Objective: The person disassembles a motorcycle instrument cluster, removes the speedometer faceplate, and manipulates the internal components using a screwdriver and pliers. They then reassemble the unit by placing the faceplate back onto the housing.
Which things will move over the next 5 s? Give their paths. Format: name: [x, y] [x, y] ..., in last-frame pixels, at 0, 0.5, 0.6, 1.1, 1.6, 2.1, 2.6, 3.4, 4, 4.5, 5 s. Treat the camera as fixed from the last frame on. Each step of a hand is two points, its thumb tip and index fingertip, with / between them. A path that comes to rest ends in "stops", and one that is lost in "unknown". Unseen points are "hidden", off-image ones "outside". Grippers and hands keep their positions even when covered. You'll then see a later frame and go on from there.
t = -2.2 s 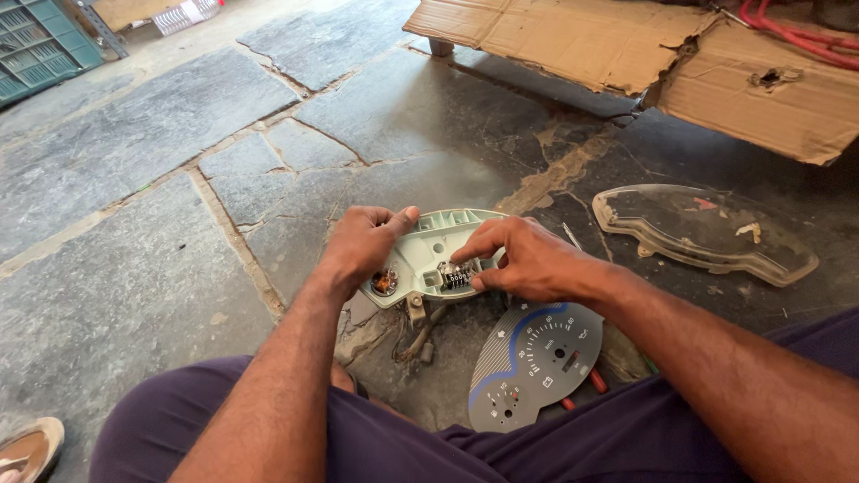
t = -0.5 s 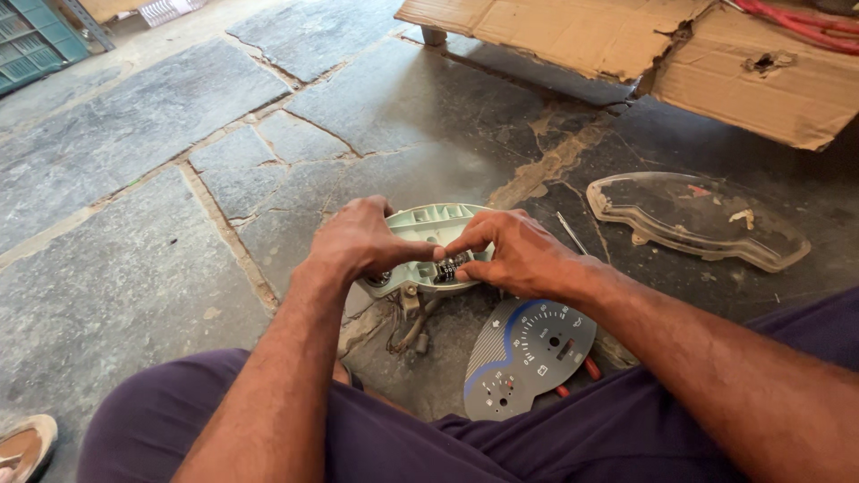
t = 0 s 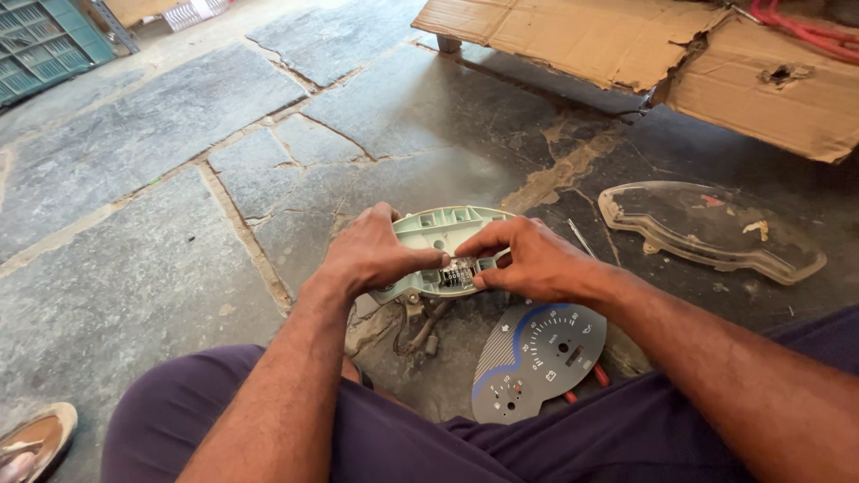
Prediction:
small silver metal bracket: [459, 264] [461, 262] [461, 262] [460, 263] [463, 261] [482, 217] [464, 242] [464, 261] stops
left hand: [440, 264]/[388, 218] [440, 262]/[393, 222] [442, 263]/[392, 222] [441, 258]/[394, 224] [426, 242]/[396, 224] [426, 243]/[400, 228] [427, 243]/[399, 225] [429, 245]/[403, 228] stops
right hand: [476, 284]/[455, 253] [473, 280]/[456, 255] [474, 280]/[459, 256] [464, 283]/[457, 255] [469, 259]/[475, 255] [488, 220]/[482, 201] [468, 249]/[469, 235] [477, 261]/[462, 248] [464, 276]/[460, 265] [470, 274]/[453, 265] [466, 271]/[455, 246]

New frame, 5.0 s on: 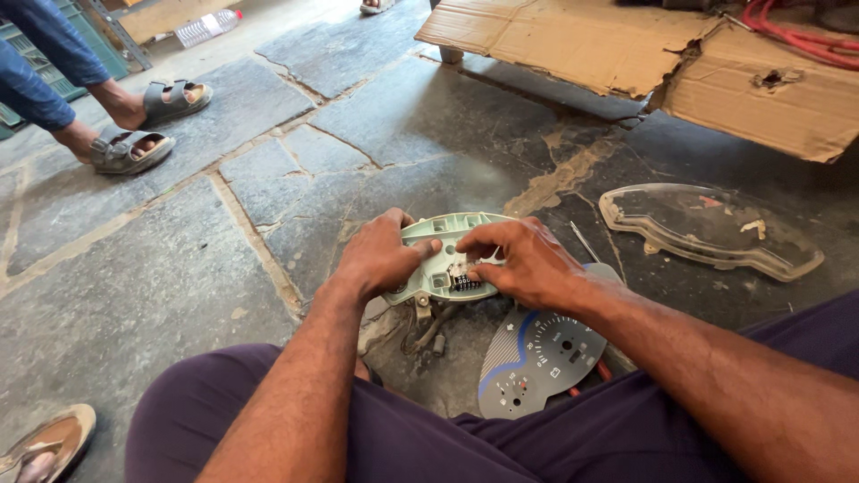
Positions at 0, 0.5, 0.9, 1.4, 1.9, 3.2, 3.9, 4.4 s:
left hand: [436, 246]/[412, 231] [437, 248]/[413, 231] [437, 246]/[413, 231] [435, 248]/[411, 229] [438, 250]/[410, 231] [449, 271]/[406, 231] stops
right hand: [470, 273]/[459, 249] [478, 272]/[468, 254] [482, 268]/[469, 256] [476, 273]/[467, 246] [472, 273]/[459, 249] [480, 275]/[478, 262] stops

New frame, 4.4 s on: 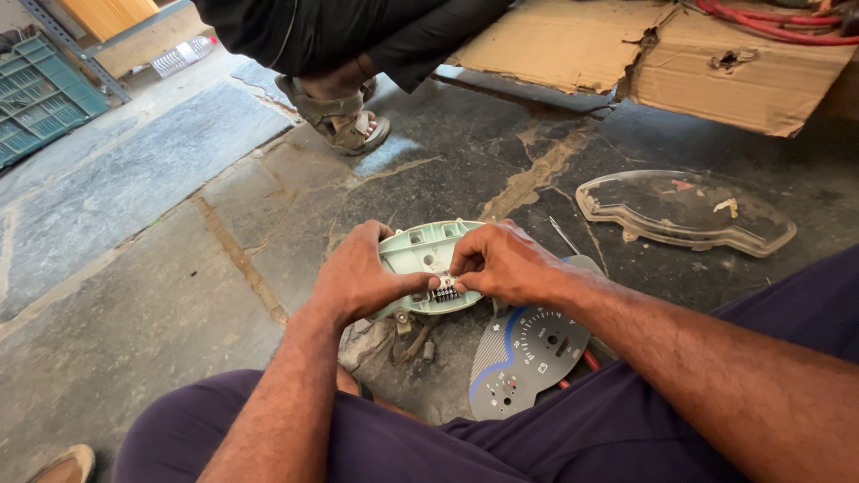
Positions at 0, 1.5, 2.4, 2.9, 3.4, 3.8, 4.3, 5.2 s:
left hand: [430, 286]/[387, 243] [430, 287]/[387, 241] [433, 283]/[389, 241] [431, 282]/[386, 239] [433, 286]/[388, 242] [433, 285]/[388, 238] [426, 278]/[405, 258] [441, 286]/[427, 267]

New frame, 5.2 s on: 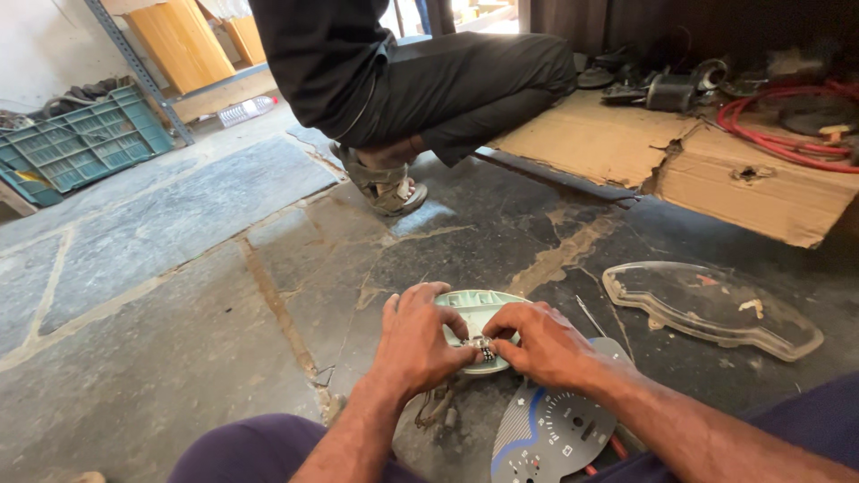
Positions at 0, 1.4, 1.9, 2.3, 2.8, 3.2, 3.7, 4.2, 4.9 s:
gray and blue speedometer faceplate: [560, 420] [560, 420] [560, 420] [560, 420] [561, 424] [571, 392] [653, 152] [621, 270] [601, 412]
small silver metal bracket: [482, 343] [485, 343] [490, 339] [585, 317] [586, 327] stops
left hand: [476, 358]/[463, 337] [477, 344]/[468, 343] [479, 338]/[471, 329] [436, 311]/[389, 273] [410, 297]/[413, 308] [390, 293]/[397, 294] [389, 290]/[404, 284] [393, 279]/[413, 288] [425, 321]/[421, 313]
right hand: [496, 345]/[490, 333] [492, 349]/[493, 336] [495, 339]/[498, 327] [597, 326]/[607, 316] [604, 358]/[612, 337] [618, 312]/[627, 329] [763, 157]/[766, 167] [710, 224]/[695, 239] [644, 347]/[651, 342]

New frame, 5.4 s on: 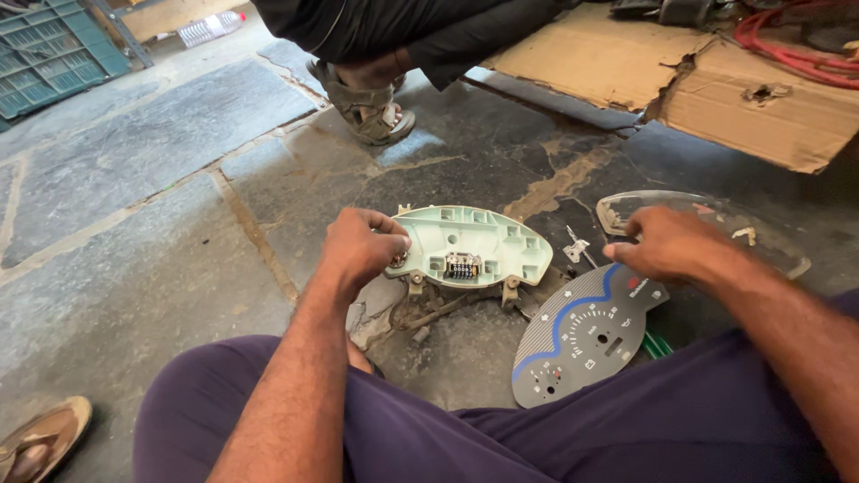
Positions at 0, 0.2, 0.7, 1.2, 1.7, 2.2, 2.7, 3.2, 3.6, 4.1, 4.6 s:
pale green instrument cluster housing: [462, 247] [464, 247] [447, 258] [432, 255] [445, 251] [446, 249] [455, 247] [463, 237] stops
small clear plastic gauge cap: hidden hidden hidden [424, 243] [405, 256] [401, 262] [402, 261] [403, 252] [439, 225] [543, 76] [590, 108]
left hand: [403, 243]/[401, 239] [401, 245]/[402, 239] [397, 246]/[400, 245] [384, 235]/[399, 235] [390, 237]/[398, 239] [392, 246]/[400, 242] [387, 261]/[399, 250] [403, 244]/[399, 249] [398, 228]/[400, 236] [397, 224]/[398, 214] [387, 212]/[384, 222]
right hand: [606, 252]/[632, 233] [541, 246]/[547, 224] [419, 248]/[410, 229] [438, 239]/[419, 223] [419, 255]/[413, 243] [415, 260]/[411, 250] [412, 259]/[413, 254] [416, 256]/[412, 252] [445, 224]/[425, 214] [551, 87]/[561, 82] [607, 107]/[600, 111]

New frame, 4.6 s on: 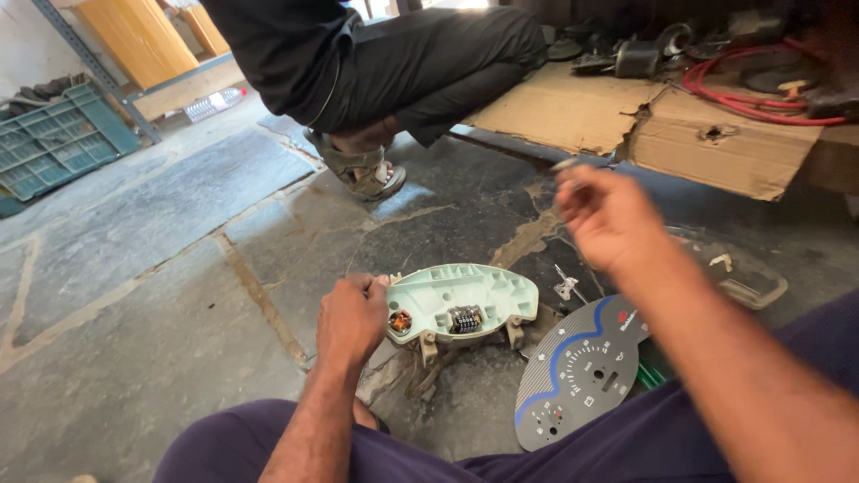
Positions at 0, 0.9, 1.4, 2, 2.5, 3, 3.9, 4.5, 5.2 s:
small clear plastic gauge cap: [564, 168] [403, 325] [410, 307] [407, 311] [405, 333] stops
left hand: [382, 278]/[380, 286] [399, 267]/[402, 298] [385, 253]/[384, 291] [379, 254]/[386, 293] [381, 256]/[385, 293] [381, 254]/[387, 289] [383, 253]/[409, 294] [398, 334]/[394, 297] [399, 328]/[392, 294]
right hand: [579, 167]/[573, 170] [410, 322]/[403, 305] [420, 309]/[416, 291] [419, 312]/[414, 295] [416, 322]/[413, 310] [411, 337]/[394, 311] [407, 345]/[426, 321] [406, 346]/[423, 322] [421, 338]/[422, 321]

